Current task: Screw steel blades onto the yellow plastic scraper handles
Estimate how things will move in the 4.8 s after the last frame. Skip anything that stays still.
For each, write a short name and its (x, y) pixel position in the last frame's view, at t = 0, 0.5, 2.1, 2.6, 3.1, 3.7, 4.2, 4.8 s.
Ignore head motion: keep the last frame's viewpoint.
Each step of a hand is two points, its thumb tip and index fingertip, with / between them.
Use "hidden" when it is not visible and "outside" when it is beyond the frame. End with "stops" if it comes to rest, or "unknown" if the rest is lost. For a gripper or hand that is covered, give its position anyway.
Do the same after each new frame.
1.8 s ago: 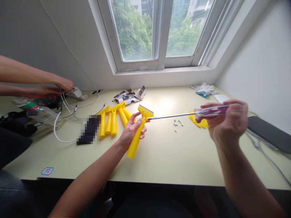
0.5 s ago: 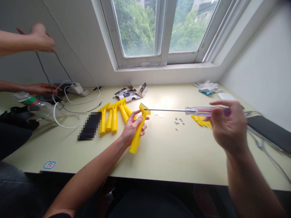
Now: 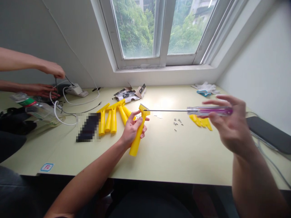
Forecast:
yellow plastic scraper with blade: (138, 133) (138, 134) (139, 133) (139, 134) (138, 133) (133, 127) (133, 127) (131, 123)
screwdriver with clear purple handle: (190, 111) (190, 112) (189, 112) (187, 113) (185, 113) (169, 135) (161, 142) (161, 142)
left hand: (145, 117)/(142, 112) (145, 117)/(142, 113) (145, 117)/(141, 111) (145, 118)/(142, 112) (145, 118)/(142, 112) (133, 112)/(131, 105) (137, 113)/(130, 110) (130, 112)/(124, 108)
right hand: (209, 116)/(217, 98) (208, 116)/(220, 100) (205, 115)/(212, 103) (203, 117)/(210, 102) (202, 118)/(207, 104) (185, 140)/(185, 137) (143, 99)/(147, 97) (147, 93)/(147, 94)

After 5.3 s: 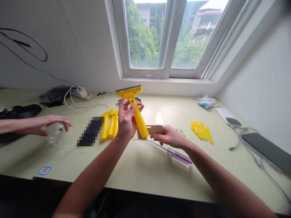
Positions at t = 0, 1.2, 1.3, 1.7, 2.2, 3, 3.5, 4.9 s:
yellow plastic scraper with blade: (137, 113) (140, 120) (141, 119) (141, 118) (151, 119) (167, 139) (169, 120) (170, 109)
printed cardboard blade sleeve: (152, 131) (148, 138) (147, 138) (149, 132) (153, 128) (159, 120) (155, 102) (157, 107)
left hand: (136, 106)/(129, 99) (140, 112)/(132, 105) (140, 112)/(132, 105) (141, 111)/(134, 105) (150, 118)/(144, 111) (147, 114)/(154, 114) (154, 100)/(153, 100) (161, 133)/(161, 127)
right hand: (154, 136)/(151, 137) (151, 144)/(147, 124) (151, 141)/(147, 125) (155, 132)/(152, 122) (160, 127)/(159, 117) (166, 117)/(166, 113) (184, 107)/(181, 106) unknown

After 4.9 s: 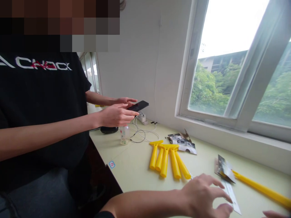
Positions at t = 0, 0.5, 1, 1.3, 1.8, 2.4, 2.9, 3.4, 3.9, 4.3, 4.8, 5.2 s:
left hand: (236, 217)/(236, 204) outside/(233, 208) (214, 202)/(218, 196) (124, 147)/(128, 149) (139, 143)/(139, 146) (154, 154)/(153, 156) (177, 196)/(178, 198) (185, 215)/outside outside (196, 192)/(195, 198) (187, 180)/(186, 186) (168, 174)/(168, 178)

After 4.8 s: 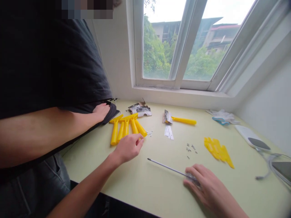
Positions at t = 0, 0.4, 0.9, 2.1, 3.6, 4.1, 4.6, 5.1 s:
yellow plastic scraper handle: (140, 127) (140, 127) (140, 127) (140, 127) (140, 127) (139, 133) (140, 127) (143, 123)
left hand: (143, 139)/(143, 143) (126, 143)/(128, 146) (119, 152)/(122, 154) (134, 143)/(134, 145) (145, 121)/(142, 120) (146, 129)/(141, 128) (140, 124)/(141, 123) (144, 124)/(144, 121)
right hand: (186, 180)/(187, 176) (188, 179)/(186, 170) (198, 170)/(196, 163) (199, 157)/(194, 157) (198, 146)/(195, 146) (208, 151)/(201, 146) unknown

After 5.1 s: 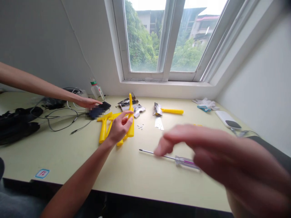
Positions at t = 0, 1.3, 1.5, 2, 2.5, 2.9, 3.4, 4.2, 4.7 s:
yellow plastic scraper handle: (131, 117) (135, 125) (134, 124) (143, 129) (148, 150) (143, 151) stops
thin steel blade: hidden hidden hidden hidden (169, 131) (158, 135) (156, 140) (156, 142) (156, 143)
left hand: (132, 119)/(133, 115) (141, 130)/(144, 124) (139, 128)/(141, 123) (143, 132)/(145, 128) (150, 153)/(155, 149) (157, 140)/(160, 135) (156, 143)/(158, 137) (157, 145)/(159, 140) (157, 147)/(159, 141)
right hand: (181, 139)/(165, 126) (163, 124)/(165, 120) (170, 118)/(173, 120) (180, 120)/(177, 123) (175, 125)/(173, 128) (165, 133)/(164, 136) (160, 140)/(159, 142) (160, 142)/(159, 144) (160, 144)/(159, 145)

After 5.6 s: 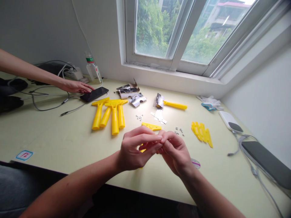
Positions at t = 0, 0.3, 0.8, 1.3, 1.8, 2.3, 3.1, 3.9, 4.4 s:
left hand: (160, 145)/(165, 140) (158, 145)/(165, 140) (157, 144)/(165, 140) (158, 143)/(164, 140) (158, 143)/(163, 140) (159, 143)/(164, 140) (160, 143)/(163, 140) (122, 108)/(124, 109) (102, 100)/(91, 87)

